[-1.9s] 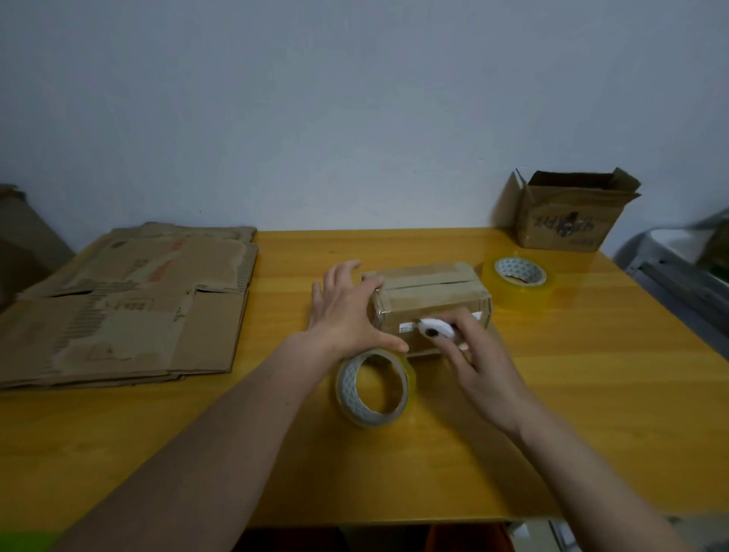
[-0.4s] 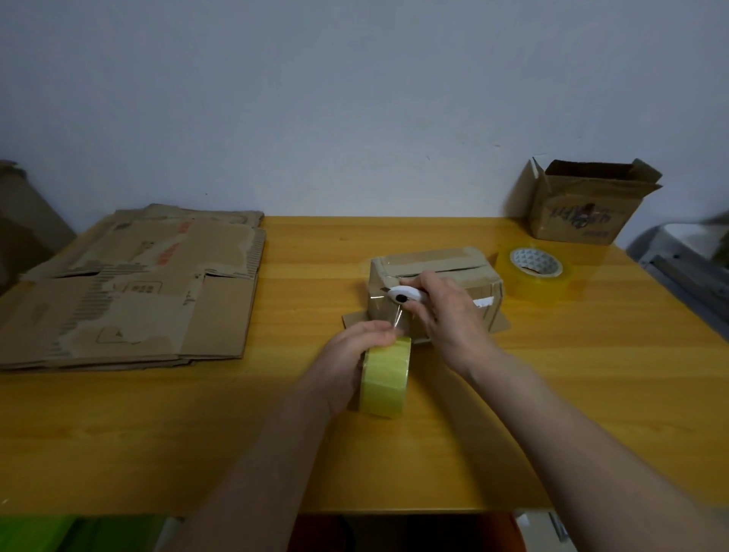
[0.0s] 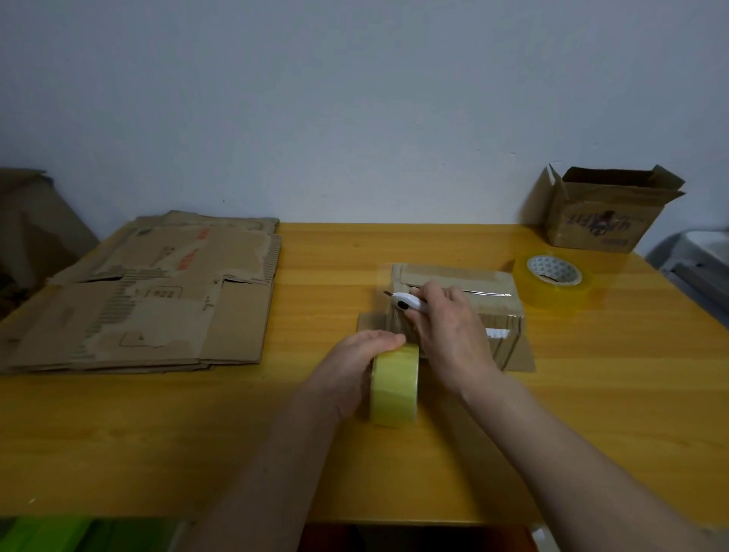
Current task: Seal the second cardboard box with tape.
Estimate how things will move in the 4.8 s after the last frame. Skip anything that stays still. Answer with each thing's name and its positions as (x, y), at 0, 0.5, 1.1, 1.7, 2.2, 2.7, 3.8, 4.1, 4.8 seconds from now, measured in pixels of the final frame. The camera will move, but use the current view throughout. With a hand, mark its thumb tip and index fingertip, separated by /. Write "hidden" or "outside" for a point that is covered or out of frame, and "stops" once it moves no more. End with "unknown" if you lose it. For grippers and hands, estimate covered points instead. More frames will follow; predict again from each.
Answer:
thin roll of yellowish clear tape: (394, 385) (403, 397) (403, 397) (403, 397) (403, 397) (403, 400) (414, 390) (415, 390) (405, 391)
small white oval cutter: (408, 302) (415, 298) (411, 322) (421, 329) (472, 388) (450, 385) stops
left hand: (409, 342)/(405, 346) (403, 349)/(389, 330) (396, 340)/(377, 310) (400, 340)/(371, 315) (398, 335)/(376, 312) (392, 340)/(380, 318) (413, 357)/(387, 295) (416, 359)/(417, 321) (401, 348)/(399, 339)
right hand: (409, 304)/(417, 296) (413, 300)/(418, 297) (421, 330)/(415, 320) (438, 348)/(434, 333) (476, 390)/(482, 378) (404, 296)/(394, 276) (421, 324)/(418, 342) (423, 324)/(417, 344) (411, 327)/(405, 349)

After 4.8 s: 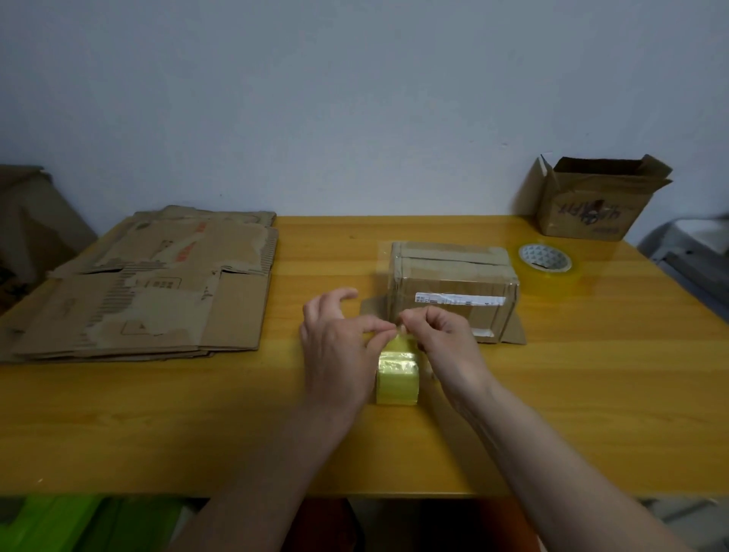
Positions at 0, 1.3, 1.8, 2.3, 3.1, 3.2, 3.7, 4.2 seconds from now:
small cardboard box with white label: (452, 289) (452, 289) (436, 293) (389, 313) stops
thin roll of yellowish clear tape: (398, 371) (477, 351) (560, 363) (634, 373) stops
small white oval cutter: (443, 369) (443, 369) (443, 369) (478, 361) hidden hidden hidden (506, 353)
left hand: (393, 330)/(391, 322) (459, 332)/(464, 332) (462, 269)/(447, 252) (401, 282)/(376, 265) (366, 295)/(383, 284) (363, 295)/(380, 283) (364, 298)/(374, 292) (359, 295)/(374, 287)
right hand: (403, 310)/(397, 332) (461, 352)/(459, 308) (617, 371)/(590, 326) (506, 365)/(482, 357) (389, 356)/(378, 290) (373, 336)/(374, 288) (379, 359)/(380, 295) (340, 328)/(372, 294)

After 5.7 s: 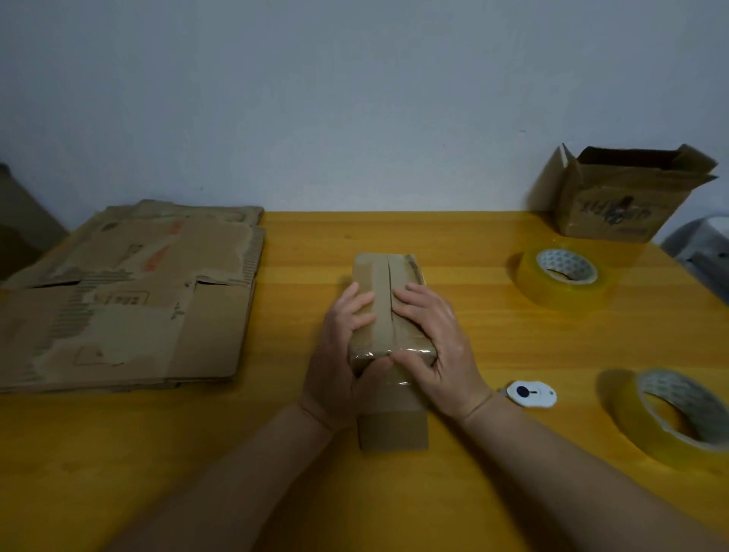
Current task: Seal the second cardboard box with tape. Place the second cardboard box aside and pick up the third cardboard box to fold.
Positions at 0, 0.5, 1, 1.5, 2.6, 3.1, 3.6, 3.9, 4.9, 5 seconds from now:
small cardboard box with white label: (390, 339) (392, 335) (394, 337) (416, 365) (394, 344) (395, 342) (411, 347) (416, 349) (442, 275) (445, 255)
left hand: (393, 345)/(376, 309) (412, 279)/(365, 249) (448, 349)/(383, 268) (435, 396)/(441, 296) (272, 285)/(293, 316) (364, 299)/(353, 257) (366, 257)/(352, 285) (362, 268)/(361, 249) (418, 274)/(387, 225) (427, 245)/(397, 203)
right hand: (388, 337)/(394, 302) (474, 288)/(443, 265) (419, 263)/(415, 254) (390, 261)/(388, 278) (497, 315)/(499, 277) (461, 310)/(459, 296) (448, 320)/(452, 282) (452, 347)/(450, 304) (486, 270)/(503, 228) (497, 253)/(508, 217)

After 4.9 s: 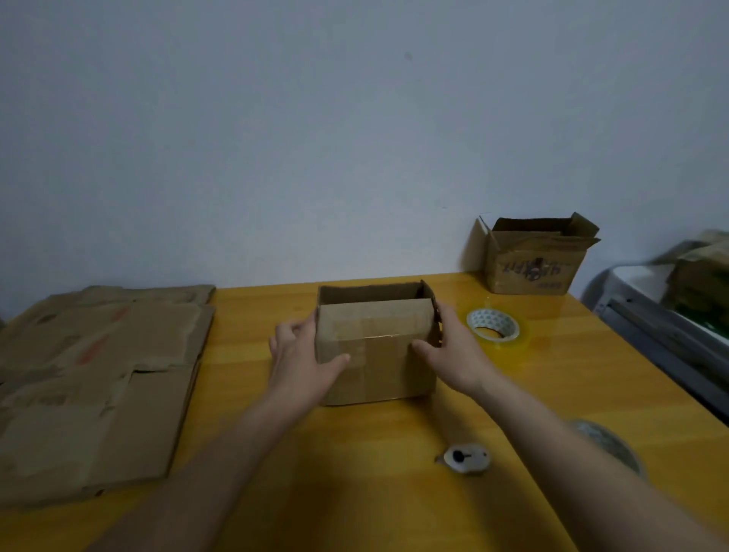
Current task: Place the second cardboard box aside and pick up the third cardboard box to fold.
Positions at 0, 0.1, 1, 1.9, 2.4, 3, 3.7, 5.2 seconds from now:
small cardboard box with white label: (377, 345) (382, 323) (441, 259) stops
larger cardboard box with red print and torn patches: (91, 387) (91, 387) (91, 387) (25, 408) (5, 418) (170, 239) (257, 418) (276, 376)
left hand: (348, 348)/(318, 304) (357, 319)/(329, 281) (392, 296)/(385, 277) (92, 505)/(64, 430) (107, 495)/(83, 434) (131, 315)/(138, 277) (249, 274)/(266, 291) (117, 343)/(138, 299)
right hand: (410, 340)/(423, 299) (422, 321)/(429, 287) (476, 274)/(468, 275) (141, 464)/(170, 439) (124, 451)/(130, 459) (262, 285)/(262, 298) (282, 303)/(262, 310) (399, 267)/(403, 210)

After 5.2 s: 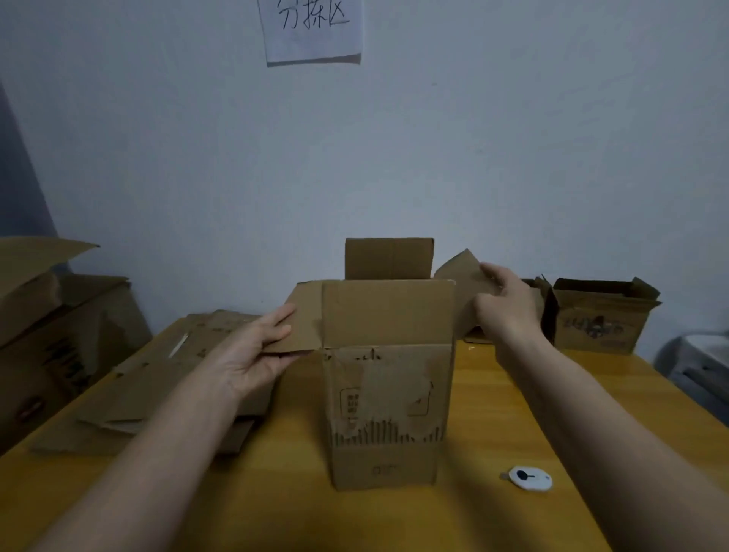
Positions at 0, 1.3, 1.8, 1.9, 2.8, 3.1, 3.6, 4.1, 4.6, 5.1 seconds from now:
larger cardboard box with red print and torn patches: (387, 370) (381, 416) (389, 417) (389, 416) (381, 409) (383, 412) (395, 409) (398, 415) (384, 445) (412, 421)
left hand: (293, 334)/(300, 310) (299, 393)/(299, 370) (348, 351)/(314, 325) (369, 372)/(321, 327) (380, 401)/(327, 335) (360, 382)/(304, 327) (394, 411)/(370, 345) (406, 415)/(370, 352) (394, 484)/(403, 379) (432, 397)/(387, 350)
right hand: (479, 300)/(481, 262) (469, 371)/(458, 352) (474, 376)/(462, 366) (466, 373)/(458, 357) (372, 353)/(382, 299) (367, 379)/(377, 347) (385, 371)/(397, 339) (394, 367)/(392, 372) (402, 359)/(401, 391) (452, 354)/(448, 338)

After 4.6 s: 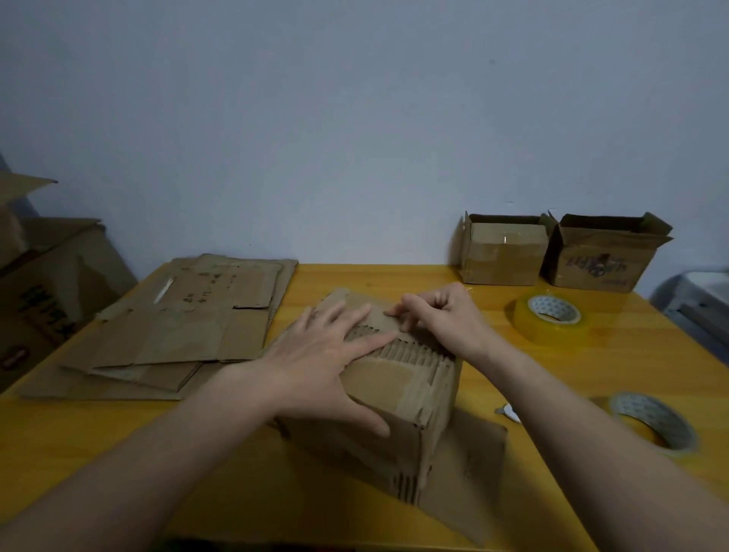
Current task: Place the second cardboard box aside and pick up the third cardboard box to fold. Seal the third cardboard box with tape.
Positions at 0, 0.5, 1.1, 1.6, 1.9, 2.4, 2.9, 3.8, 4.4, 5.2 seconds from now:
thin roll of yellowish clear tape: (649, 426) (649, 426) (649, 426) (649, 426) (658, 430) (543, 255) (422, 245) (422, 251) (423, 250) (408, 251)
larger cardboard box with red print and torn patches: (382, 387) (410, 362) (408, 359) (426, 352) (421, 353) (424, 349) (412, 348) stops
left hand: (392, 426)/(401, 321) (433, 339)/(384, 292) (490, 363)/(464, 300) (502, 343)/(477, 296) (480, 316)/(473, 291) (482, 334)/(436, 260) (410, 290)/(414, 263) (395, 267)/(393, 267) (394, 272)/(395, 273) (405, 269)/(403, 257)
right hand: (401, 301)/(399, 333) (453, 295)/(449, 279) (472, 302)/(458, 289) (569, 369)/(567, 356) (634, 442)/(630, 441) (504, 289)/(498, 270) (404, 285)/(416, 268) (419, 297)/(426, 291) (412, 285)/(411, 281) (406, 288)/(410, 291)

